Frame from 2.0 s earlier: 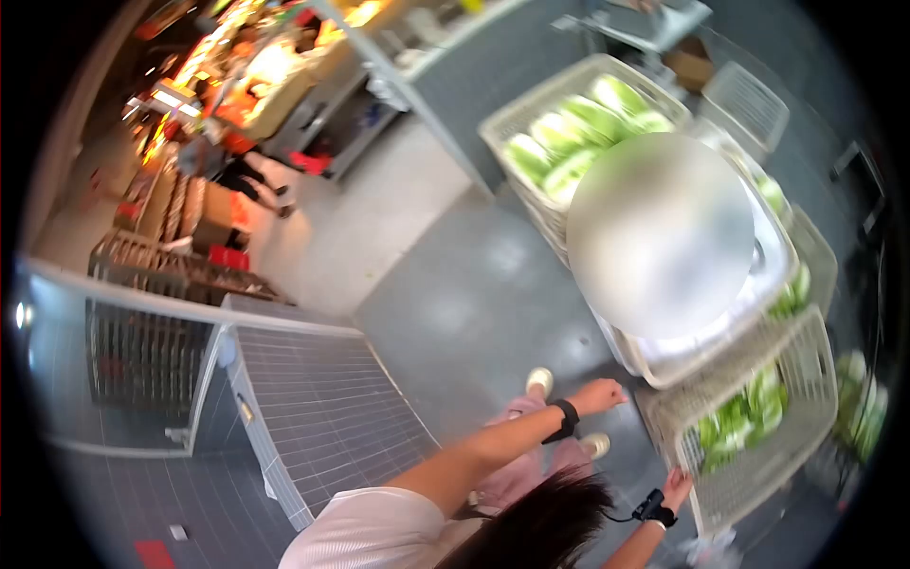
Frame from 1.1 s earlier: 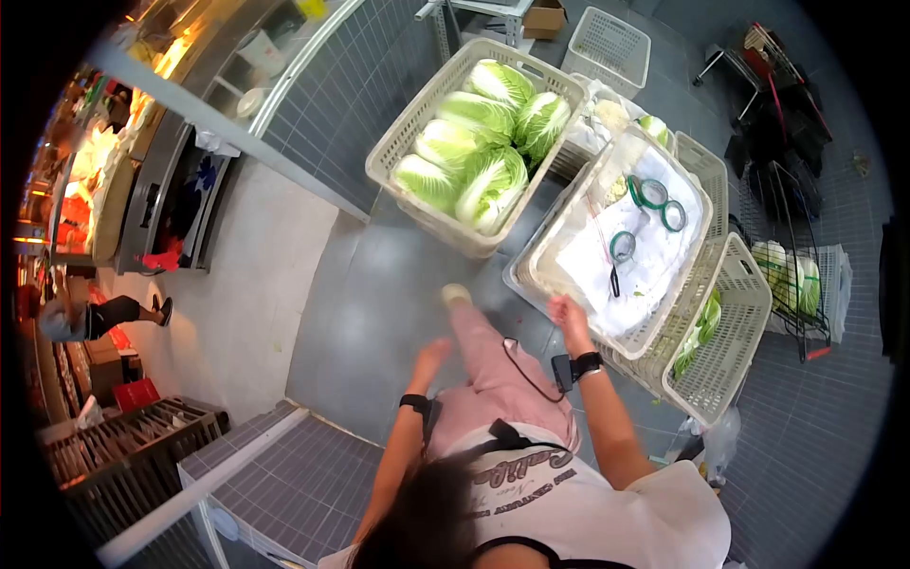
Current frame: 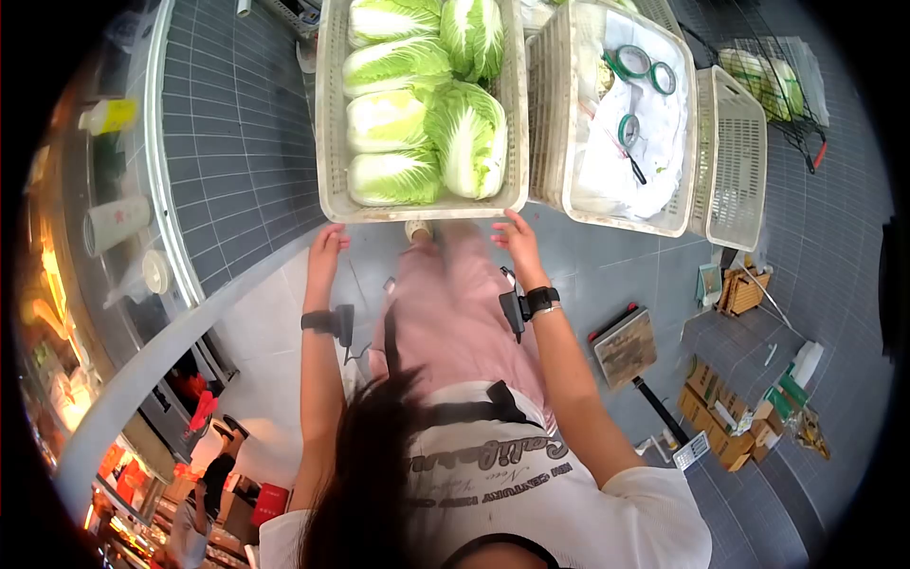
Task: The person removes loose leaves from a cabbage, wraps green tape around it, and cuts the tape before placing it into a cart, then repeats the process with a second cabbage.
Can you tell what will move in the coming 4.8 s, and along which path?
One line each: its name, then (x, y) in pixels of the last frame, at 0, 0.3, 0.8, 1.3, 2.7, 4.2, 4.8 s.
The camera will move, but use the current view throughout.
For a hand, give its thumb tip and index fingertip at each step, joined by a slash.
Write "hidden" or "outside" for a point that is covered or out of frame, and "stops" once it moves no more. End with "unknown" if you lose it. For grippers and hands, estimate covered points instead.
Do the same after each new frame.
large napa cabbage: (468, 139) (468, 139) (479, 138) (474, 128) (608, 135) (641, 154) (606, 149)
left hand: (335, 234)/(344, 226) (374, 185)/(385, 177) (492, 85)/(490, 85) (472, 99)/(471, 92) (554, 94)/(548, 78) (642, 183)/(608, 161) (598, 159)/(571, 157)
right hand: (506, 224)/(505, 212) (511, 214)/(501, 208) (479, 190)/(465, 190) (475, 189)/(475, 181) (673, 208)/(646, 185) (676, 197)/(664, 196) (645, 165)/(630, 158)

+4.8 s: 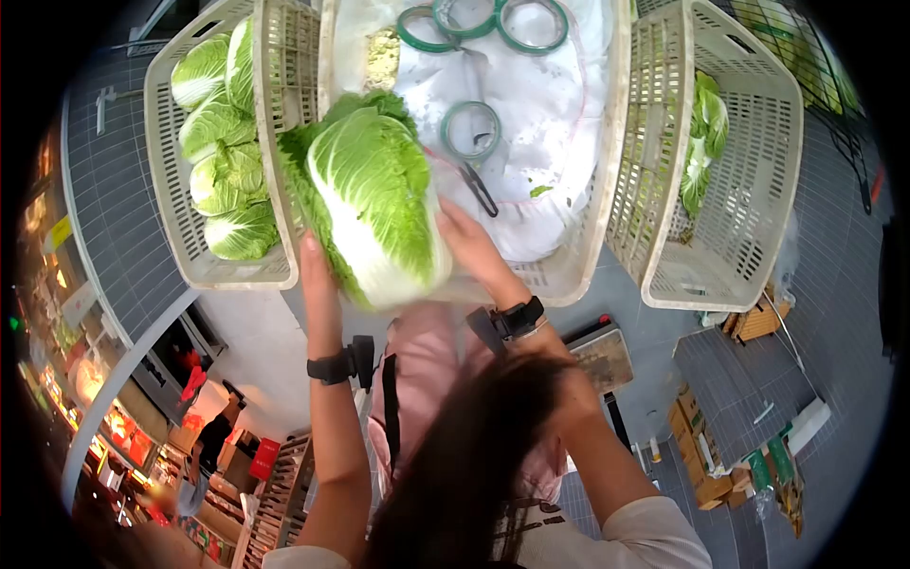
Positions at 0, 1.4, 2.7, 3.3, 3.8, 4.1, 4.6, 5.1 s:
large napa cabbage: (373, 199) (422, 233) (428, 262) (445, 233) (464, 215) (434, 222) (459, 240) (489, 183)
left hand: (314, 242)/(312, 228) (359, 223)/(407, 215) (393, 252)/(420, 240) (346, 220)/(372, 204) (352, 219)/(376, 201) (383, 237)/(408, 222) (338, 249)/(412, 244) (428, 176)/(453, 172)
right hand: (443, 215)/(435, 198) (561, 257)/(542, 244) (474, 286)/(498, 233) (523, 236)/(486, 230) (589, 301)/(546, 229) (520, 325)/(550, 232) (535, 256)/(504, 242) (507, 275)/(555, 188)

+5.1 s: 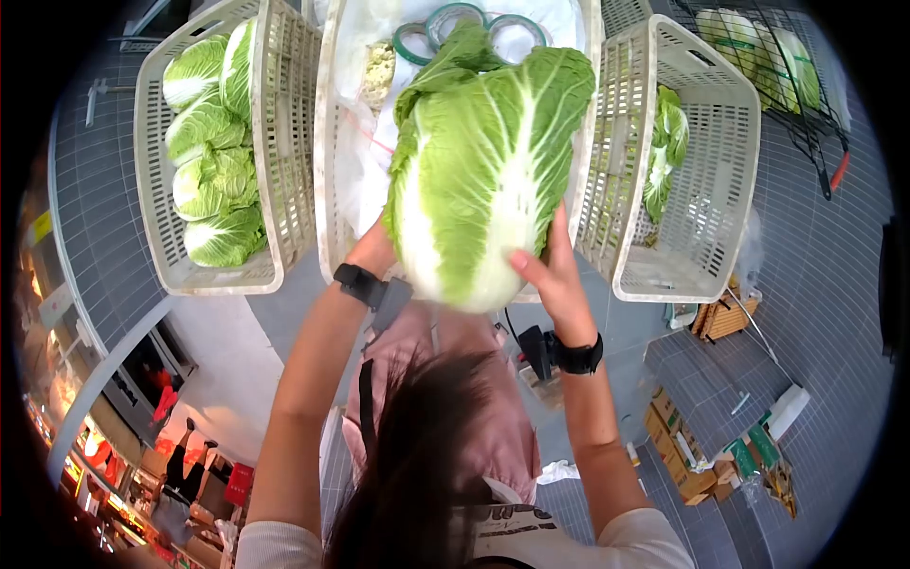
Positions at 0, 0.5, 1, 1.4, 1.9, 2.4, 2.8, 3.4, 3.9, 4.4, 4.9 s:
large napa cabbage: (481, 178) (437, 161) (446, 159) (452, 157) (457, 156) (480, 167) hidden hidden hidden hidden (501, 183)
broad cabbage leaf: hidden hidden (474, 197) (517, 360) (470, 345) (548, 387) (493, 337) (424, 273) (429, 259) (497, 303) (729, 235)
right hand: (505, 252)/(540, 181) (454, 220)/(486, 155) (524, 299)/(512, 268) (521, 332)/(509, 298) (481, 274)/(495, 258) (541, 326)/(517, 318) (545, 361)/(531, 364) (556, 291)/(571, 260) (525, 269)/(532, 263) (578, 322)/(583, 316) (696, 313)/(694, 300)

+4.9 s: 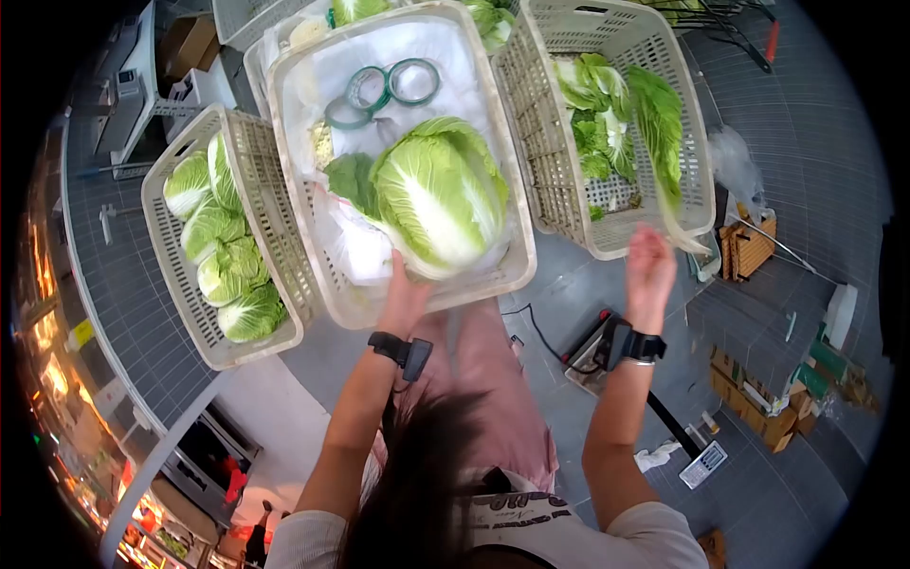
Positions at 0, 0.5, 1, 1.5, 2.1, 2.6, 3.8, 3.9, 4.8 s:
large napa cabbage: (438, 196) (431, 191) (391, 185) (408, 189) (406, 201) (364, 226) (355, 243) (354, 242) (336, 300)
broad cabbage leaf: (660, 149) (587, 154) (587, 154) hidden hidden hidden hidden hidden hidden
dark green cabbage leaf: (355, 186) (373, 211) (458, 224) (593, 156) (593, 156) (593, 156) (593, 156) (593, 156) hidden
light green cabbage leaf: hidden hidden hidden hidden hidden (405, 278) (679, 223) (652, 203) (610, 152)
left hand: (396, 251)/(417, 242) (418, 268)/(414, 263) (487, 267)/(475, 232) (472, 232)/(446, 192) (429, 268)/(425, 237) (386, 246)/(340, 233) (329, 259)/(308, 248) (325, 259)/(310, 249) (347, 311)/(361, 298)
right hand: (660, 237)/(652, 226) (441, 287)/(456, 258) (526, 261)/(526, 229) (547, 208)/(578, 188) (452, 225)/(453, 204) (425, 298)/(439, 268) (623, 240)/(617, 232) (525, 236)/(523, 224) (374, 345)/(358, 289)

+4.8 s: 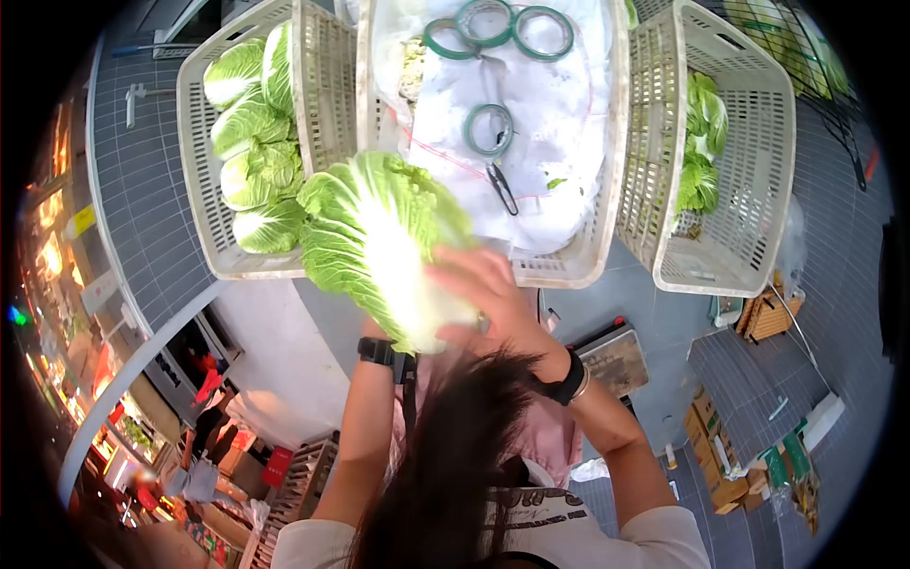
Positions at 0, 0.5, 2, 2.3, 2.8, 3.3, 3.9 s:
large napa cabbage: (387, 249) (402, 229) hidden (502, 159) stops
green tape roll: (489, 129) (489, 129) (421, 116) (396, 147) (407, 181) (471, 185) (485, 230)
left hand: (390, 259)/(408, 248) (355, 235)/(384, 219) (421, 119)/(430, 124) (369, 144)/(389, 131) (369, 176)/(390, 160) (366, 227)/(363, 213) (434, 241)/(401, 240)
right hand: (439, 336)/(438, 263) (468, 252)/(466, 208) unknown

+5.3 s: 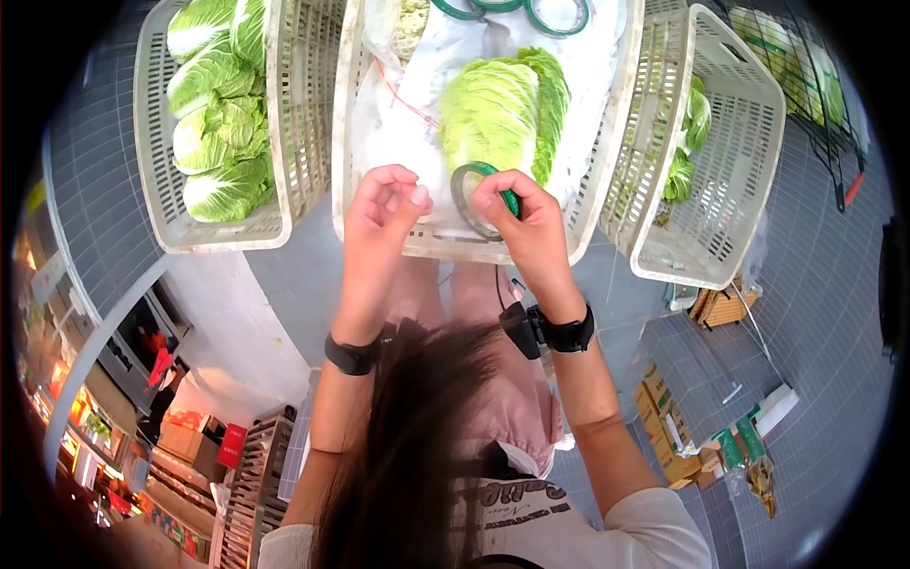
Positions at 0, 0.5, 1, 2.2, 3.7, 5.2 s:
green tape roll: (485, 201) (403, 209) (376, 207) (387, 193) (385, 192) (434, 171)
left hand: (422, 193)/(416, 183) (421, 247)/(410, 231) (408, 245)/(393, 191) (360, 213)/(374, 176) (409, 234)/(416, 185) (441, 219)/(444, 187)
right hand: (479, 193)/(476, 195) (441, 169)/(425, 178) (401, 233)/(390, 205) (419, 227)/(416, 203) (403, 208)/(401, 189) (451, 184)/(449, 187)

